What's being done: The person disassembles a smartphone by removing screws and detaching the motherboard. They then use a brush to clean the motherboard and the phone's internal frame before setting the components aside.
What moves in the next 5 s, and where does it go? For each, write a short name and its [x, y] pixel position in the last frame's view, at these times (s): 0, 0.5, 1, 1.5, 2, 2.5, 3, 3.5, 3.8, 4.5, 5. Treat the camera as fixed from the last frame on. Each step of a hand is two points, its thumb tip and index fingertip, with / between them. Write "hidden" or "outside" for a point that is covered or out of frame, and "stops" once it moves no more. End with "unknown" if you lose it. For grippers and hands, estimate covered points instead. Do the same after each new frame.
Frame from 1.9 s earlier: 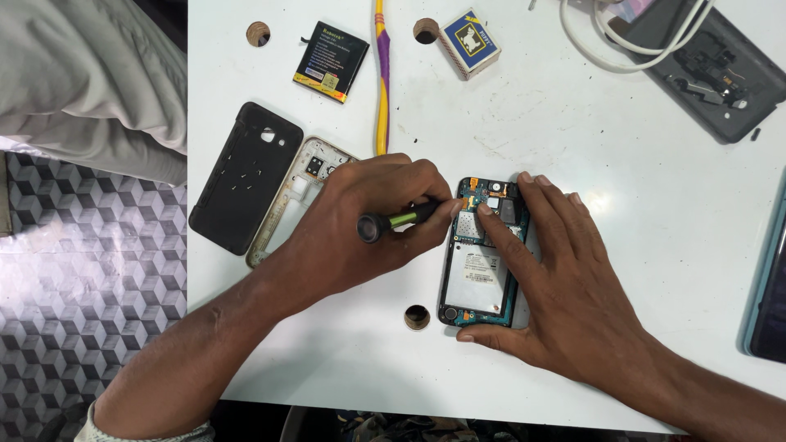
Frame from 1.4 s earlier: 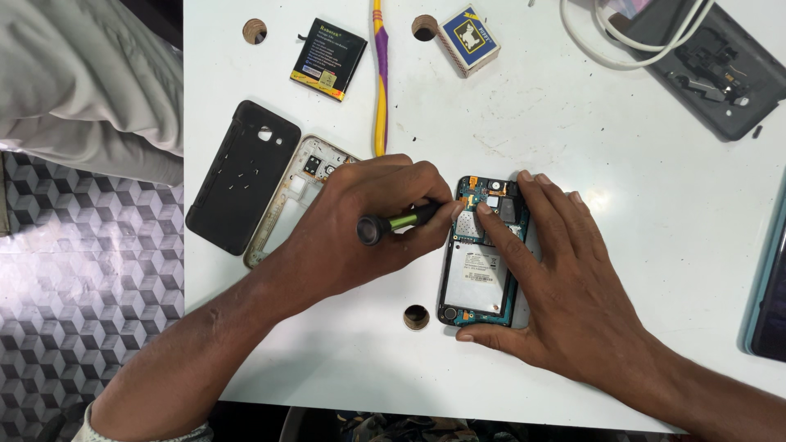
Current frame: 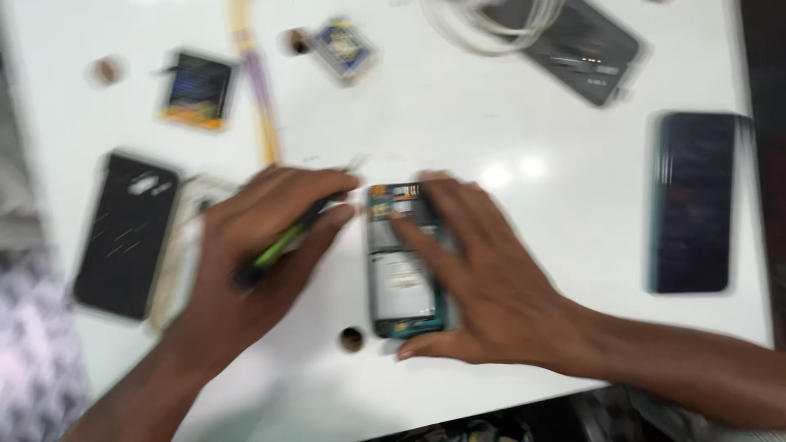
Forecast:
green and black screwdriver: [290, 237] [330, 223] [293, 234] [309, 298] [305, 297] [309, 293] [317, 294] [343, 316] [343, 305] stops
opened smartphone body: [404, 259] [416, 260] [385, 255] [387, 251] [383, 251] stops
blue-green phone motherboard: [399, 221] [414, 222] [382, 217] stops
left hand: [351, 215]/[351, 183] [363, 225]/[382, 186] [336, 221]/[327, 162] [362, 288]/[352, 279] [352, 282]/[341, 279] [351, 277]/[340, 274] [364, 288]/[358, 257] [385, 314]/[386, 286] [383, 308]/[386, 268] [388, 312]/[388, 276] [386, 305]/[386, 268]
right hand: [400, 359]/[397, 213] [421, 355]/[414, 206] [398, 358]/[414, 189] [404, 361]/[414, 195] [410, 350]/[409, 199] [411, 345]/[405, 201] [411, 347]/[404, 201] stops

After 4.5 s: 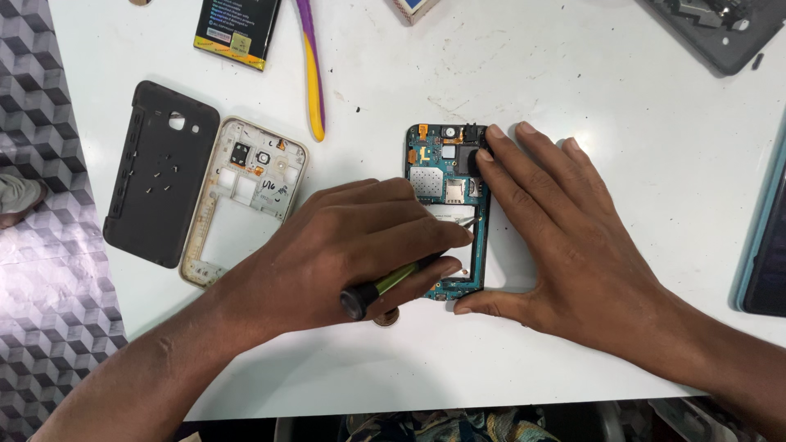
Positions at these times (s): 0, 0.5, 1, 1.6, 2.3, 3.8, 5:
green and black screwdriver: [408, 270] [407, 267] [406, 258] [392, 256] [392, 264] [332, 192] [324, 136]
left hand: [453, 279]/[459, 240] [451, 272]/[458, 231] [448, 263]/[451, 222] [433, 243]/[442, 218] [442, 259]/[448, 227] [391, 187]/[379, 158] [366, 160]/[281, 83]
right hand: [464, 323]/[485, 160] [463, 323]/[486, 158] [463, 322]/[485, 158] [461, 322]/[482, 155] [459, 317]/[483, 153] [456, 313]/[481, 151] [454, 313]/[474, 145]

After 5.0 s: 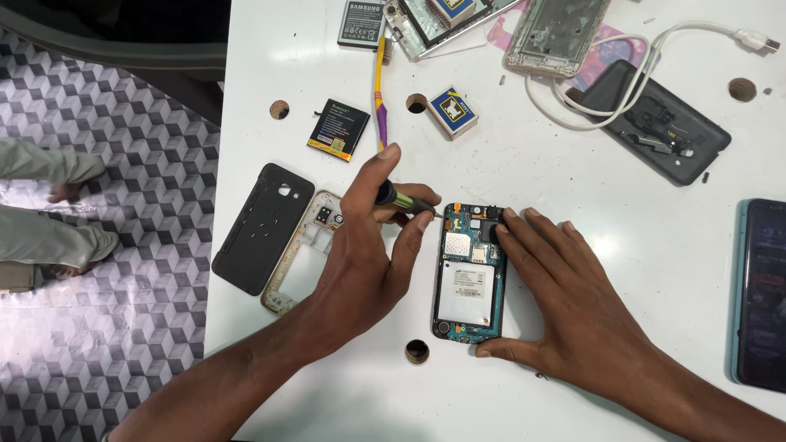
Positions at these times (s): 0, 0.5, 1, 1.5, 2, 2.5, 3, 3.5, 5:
green and black screwdriver: [407, 203] [395, 194] [397, 194] [408, 201] [415, 204] [421, 205] [421, 205] [426, 214] [357, 306]
left hand: [426, 223]/[394, 171] [411, 216]/[364, 153] [409, 208]/[376, 154] [420, 220]/[397, 163] [429, 218]/[402, 182] [428, 221]/[413, 195] [430, 223]/[413, 194] [438, 234]/[421, 201] [364, 331]/[350, 272]
right hand: [479, 361]/[497, 227] [479, 363]/[497, 227] [473, 360]/[495, 227] [471, 362]/[493, 227] [477, 365]/[495, 231] [478, 364]/[496, 230] [471, 363]/[495, 227] [477, 362]/[494, 229] [482, 365]/[509, 238]

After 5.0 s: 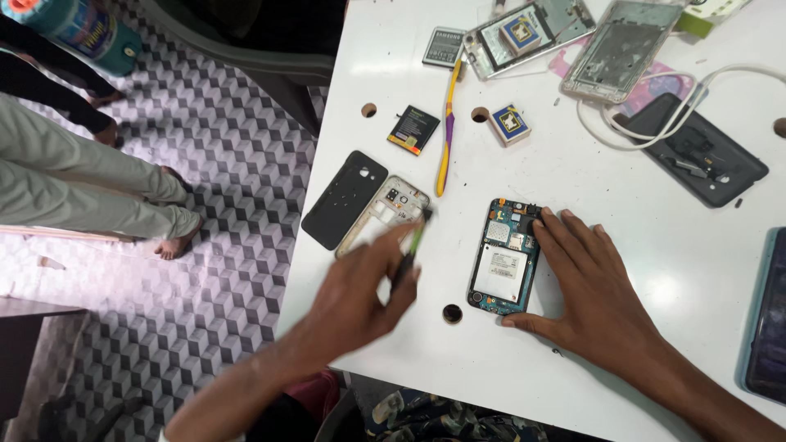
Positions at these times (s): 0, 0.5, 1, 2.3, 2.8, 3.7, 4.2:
green and black screwdriver: [411, 249] [410, 286] [417, 278] [411, 292] stops
beige phone mid-frame: [382, 217] [382, 217] [382, 217] [366, 248] [368, 244] [400, 267] [526, 293]
opened smartphone body: [505, 255] [507, 267] [502, 264] [496, 271] [497, 271] [506, 269] [506, 269]
blue-green phone motherboard: [512, 228] [516, 239] [512, 236] [503, 243] [503, 242] [511, 245] [511, 245]
left hand: [415, 269]/[413, 217] [418, 301]/[408, 275] [415, 300]/[403, 281] [374, 300]/[364, 293] [378, 298]/[369, 289] [348, 299]/[370, 299] [441, 341]/[434, 315]
right hand: [504, 326]/[542, 222] [506, 345]/[546, 228] [498, 344]/[540, 229] [495, 353]/[527, 234] [496, 349]/[529, 235] [508, 353]/[538, 241] [563, 315]/[548, 291]

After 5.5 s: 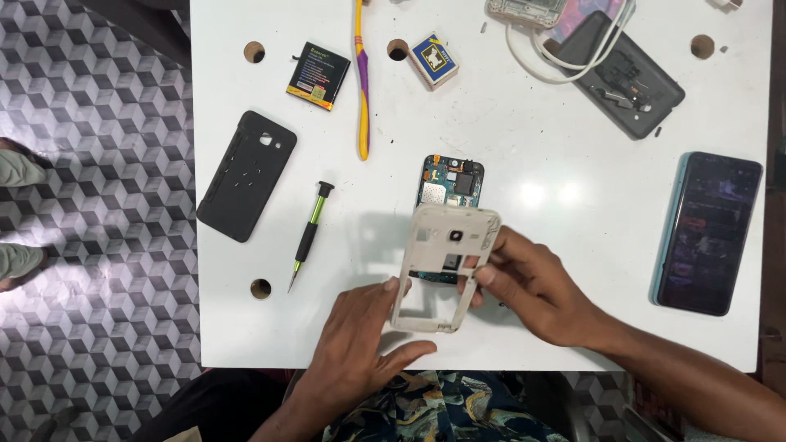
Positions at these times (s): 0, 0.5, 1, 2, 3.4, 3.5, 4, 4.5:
beige phone mid-frame: [445, 269] [421, 272] [381, 263] [442, 226] [444, 215] stops
opened smartphone body: [446, 204] [446, 204] [446, 204] [437, 234] [438, 224] stops
left hand: [430, 354]/[394, 282] [404, 359]/[378, 269] [327, 324]/[325, 267] [420, 297]/[392, 241] [413, 293]/[394, 232] [412, 293]/[392, 233] [414, 292]/[393, 232] [415, 302]/[389, 237]
right hand: [480, 275]/[460, 264] [485, 300]/[462, 228] [483, 259]/[497, 177] [457, 306]/[482, 176] [445, 304]/[483, 179] [444, 304]/[483, 181] [445, 304]/[481, 182] [457, 317]/[487, 185]

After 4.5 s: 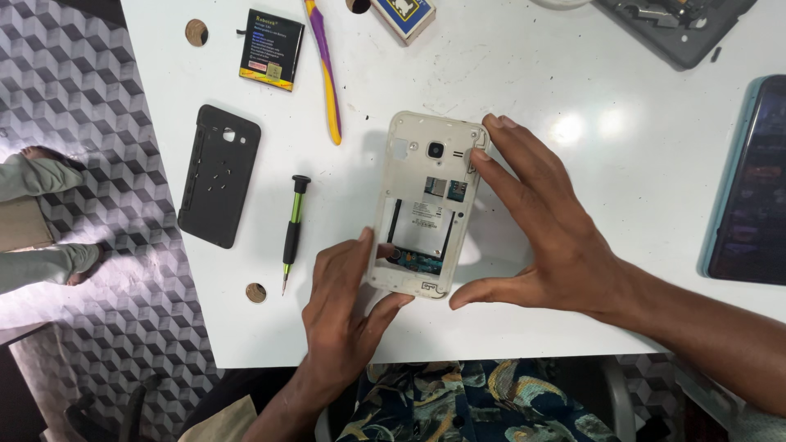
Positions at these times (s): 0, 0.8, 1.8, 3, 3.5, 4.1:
green and black screwdriver: [293, 228] [293, 228] [244, 226] [239, 236] stops
beige phone mid-frame: [426, 204] [353, 194] [307, 199] stops
opened smartphone body: [430, 209] [430, 209] [424, 215] [457, 217] stops
blue-green phone motherboard: [436, 171] [436, 171] [430, 182] [464, 184] stops
left hand: [411, 297]/[370, 233] [362, 278]/[336, 244] [282, 275]/[256, 247] [422, 315]/[445, 272] [422, 305]/[448, 267] [426, 303]/[445, 265]
right hand: [456, 315]/[474, 163] [487, 215]/[496, 133] [469, 261]/[449, 235] [523, 181]/[496, 135] [503, 189]/[495, 140] [492, 192]/[491, 145]

